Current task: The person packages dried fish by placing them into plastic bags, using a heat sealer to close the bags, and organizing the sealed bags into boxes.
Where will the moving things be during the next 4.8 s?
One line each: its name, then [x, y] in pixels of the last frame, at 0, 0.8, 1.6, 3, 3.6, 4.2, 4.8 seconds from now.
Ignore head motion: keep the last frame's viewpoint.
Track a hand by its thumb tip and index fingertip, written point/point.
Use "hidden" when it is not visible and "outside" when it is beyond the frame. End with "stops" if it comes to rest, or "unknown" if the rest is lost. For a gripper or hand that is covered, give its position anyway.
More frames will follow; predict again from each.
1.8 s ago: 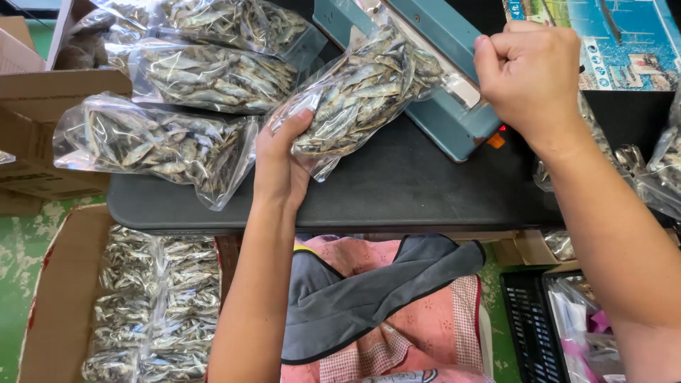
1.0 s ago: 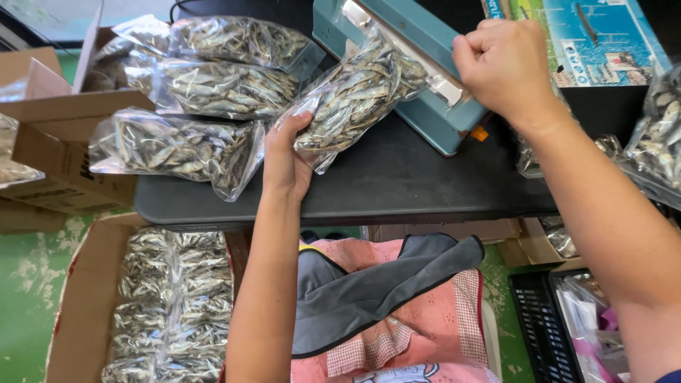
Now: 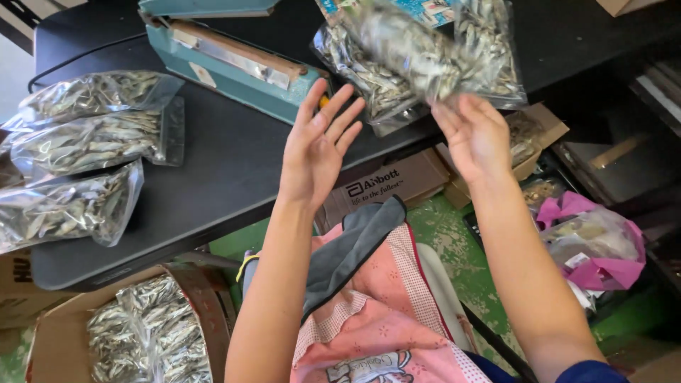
clear bag of dried fish: [410, 51] [389, 66] hidden hidden hidden hidden hidden
clear bag of dried fish: [66, 209] [66, 209] [247, 316] [250, 315] [267, 340] [273, 333] [274, 322]
left hand: [323, 119]/[324, 81] [168, 227]/[111, 208] [207, 310]/[218, 302] [208, 297]/[215, 280] [264, 330]/[253, 305] [258, 315]/[251, 302] [251, 292]/[257, 280]
right hand: [467, 98]/[462, 99] [161, 198]/[169, 204] [223, 288]/[222, 292] [253, 293]/[249, 296] [246, 319]/[230, 294] [248, 300]/[239, 290] [260, 285]/[252, 277]

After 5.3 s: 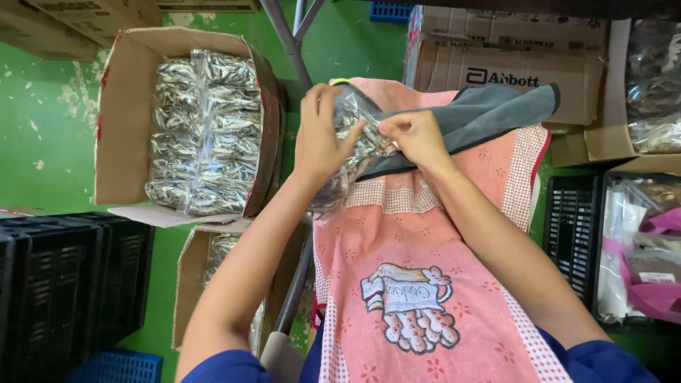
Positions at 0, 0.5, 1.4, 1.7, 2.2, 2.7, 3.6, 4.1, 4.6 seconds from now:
clear bag of dried fish: [351, 147] [337, 146] [341, 142] [339, 140] [344, 135] [344, 133] [345, 137] [346, 139] [348, 133]
left hand: [362, 120]/[341, 90] [362, 196]/[365, 145] [364, 200]/[357, 178] [367, 189]/[372, 133] [368, 182]/[375, 126] [369, 182]/[375, 126] [373, 179]/[376, 122] [371, 179]/[373, 121] [376, 163]/[368, 114]
right hand: [380, 126]/[377, 125] [357, 116]/[348, 97] [305, 162]/[306, 150] [373, 112]/[372, 92] [386, 126]/[386, 131] [377, 119]/[383, 123] [358, 109]/[361, 110] [343, 102]/[347, 104] [368, 113]/[370, 112]

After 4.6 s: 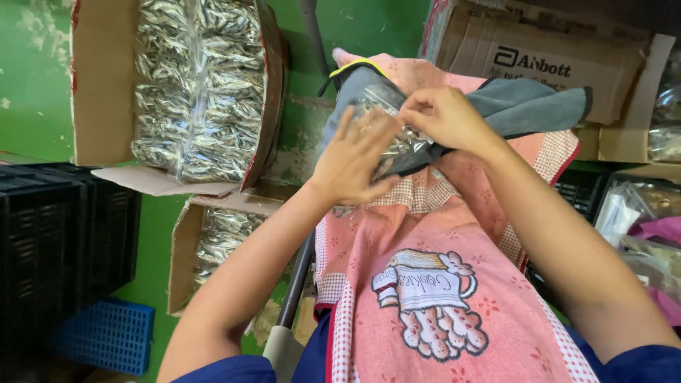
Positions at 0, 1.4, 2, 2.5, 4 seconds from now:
clear bag of dried fish: [375, 138] outside outside outside outside
left hand: [403, 178]/[401, 121] outside outside outside outside

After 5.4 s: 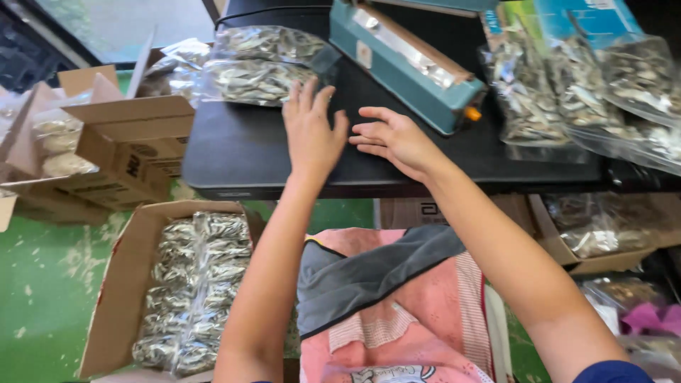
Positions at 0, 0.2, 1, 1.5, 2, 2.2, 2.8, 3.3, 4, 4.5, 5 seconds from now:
clear bag of dried fish: [261, 83] [261, 83] [310, 269] [318, 286] [322, 287] [322, 282] [327, 286] [323, 305] [331, 309] [324, 309] [328, 323]
left hand: [341, 119]/[335, 89] [290, 118]/[302, 80] [284, 231]/[289, 206] [301, 247]/[301, 255] [307, 246]/[299, 257] [296, 244]/[294, 250] [344, 288]/[330, 241] [346, 294]/[340, 270] [351, 296]/[343, 268] [350, 292]/[341, 276] [347, 289]/[331, 280]
right hand: [364, 129]/[362, 112] [326, 115]/[335, 98] [313, 215]/[317, 219] [311, 260]/[305, 249] [311, 267]/[321, 250] [309, 256]/[324, 248] [331, 243]/[345, 244] [332, 255]/[334, 256] [361, 219]/[355, 215] [332, 271]/[332, 270] [346, 275]/[341, 274]

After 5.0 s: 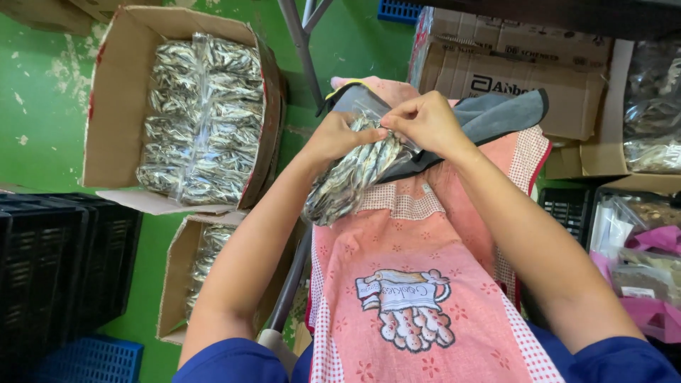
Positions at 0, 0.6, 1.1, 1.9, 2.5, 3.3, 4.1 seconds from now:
clear bag of dried fish: [356, 170] [337, 168] [347, 139] [360, 147] [359, 145] [361, 140] [359, 136]
left hand: [387, 136]/[367, 125] [363, 190]/[363, 164] [372, 191]/[363, 170] [386, 190]/[394, 133] [391, 185]/[393, 131] [395, 180]/[395, 126] [395, 173]/[391, 123]
right hand: [387, 121]/[382, 118] [326, 138]/[329, 129] [311, 149]/[325, 143] [412, 149]/[407, 141] [406, 130]/[402, 133] [385, 111]/[387, 113] [368, 105]/[373, 107]

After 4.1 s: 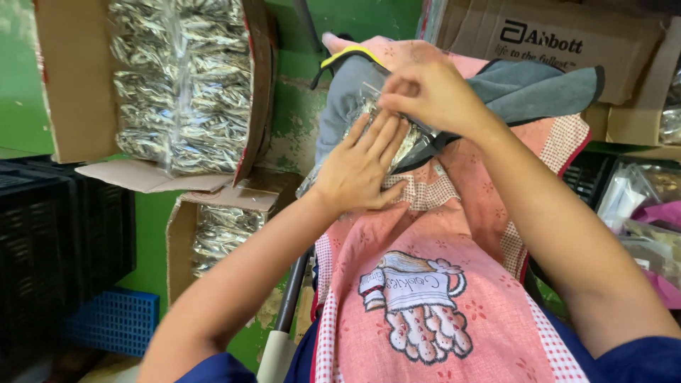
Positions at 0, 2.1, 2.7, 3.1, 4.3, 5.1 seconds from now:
clear bag of dried fish: [367, 138] outside outside outside outside outside
left hand: [408, 185]/[406, 125] outside outside outside unknown

